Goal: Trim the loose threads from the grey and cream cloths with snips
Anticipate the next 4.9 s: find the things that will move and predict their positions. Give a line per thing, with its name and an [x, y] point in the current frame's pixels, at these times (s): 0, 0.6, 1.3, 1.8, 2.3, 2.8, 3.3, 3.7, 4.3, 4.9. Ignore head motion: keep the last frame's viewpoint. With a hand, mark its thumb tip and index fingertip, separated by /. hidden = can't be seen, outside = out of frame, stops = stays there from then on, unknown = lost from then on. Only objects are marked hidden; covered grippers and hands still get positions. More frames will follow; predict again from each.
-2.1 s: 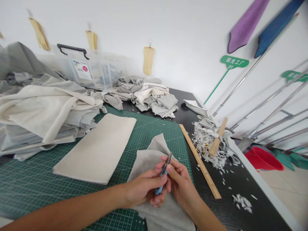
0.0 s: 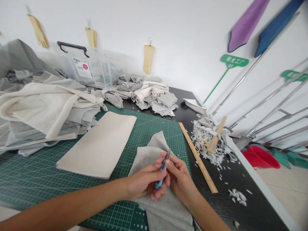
blue thread snips: [163, 167] [163, 168] [163, 168] [163, 167] [162, 166] [164, 168] [163, 168] [162, 168] [162, 172] [142, 225]
left hand: [166, 169]/[168, 182] [167, 170]/[167, 181] [167, 169]/[168, 183] [167, 169]/[168, 182] [167, 168]/[168, 183] [166, 170]/[170, 184] [167, 170]/[169, 183] [168, 172]/[167, 184] [166, 171]/[166, 185] [147, 221]/outside
right hand: [166, 161]/[161, 155] [167, 160]/[161, 153] [167, 160]/[161, 154] [166, 160]/[161, 153] [167, 162]/[162, 154] [168, 163]/[162, 157] [166, 163]/[162, 157] [165, 162]/[161, 156] [165, 165]/[161, 157] [154, 208]/[151, 197]

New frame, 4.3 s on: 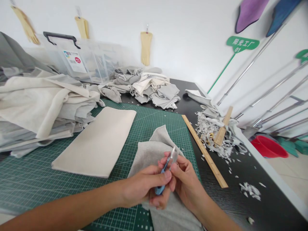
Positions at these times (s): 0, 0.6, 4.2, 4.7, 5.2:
blue thread snips: [166, 170] outside hidden hidden hidden
small grey cloth: [168, 92] [168, 92] [168, 92] [165, 88] [198, 70]
left hand: [171, 169]/[172, 185] outside unknown
right hand: [169, 161]/[164, 153] [158, 214]/[154, 199] [173, 103]/[173, 99] [169, 85]/[168, 83] [214, 34]/[205, 44]

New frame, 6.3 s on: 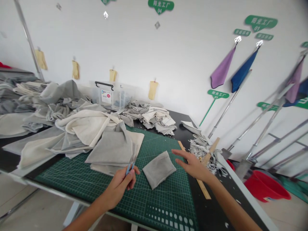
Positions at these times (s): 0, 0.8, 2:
blue thread snips: [130, 167] [136, 171] [156, 166]
small grey cloth: [159, 169] [153, 174] [156, 169]
left hand: [135, 170]/[139, 175] [141, 175]/[143, 179] [158, 169]/[160, 175]
right hand: [177, 161]/[171, 152] [156, 175]/[156, 166] [180, 160]/[178, 153]

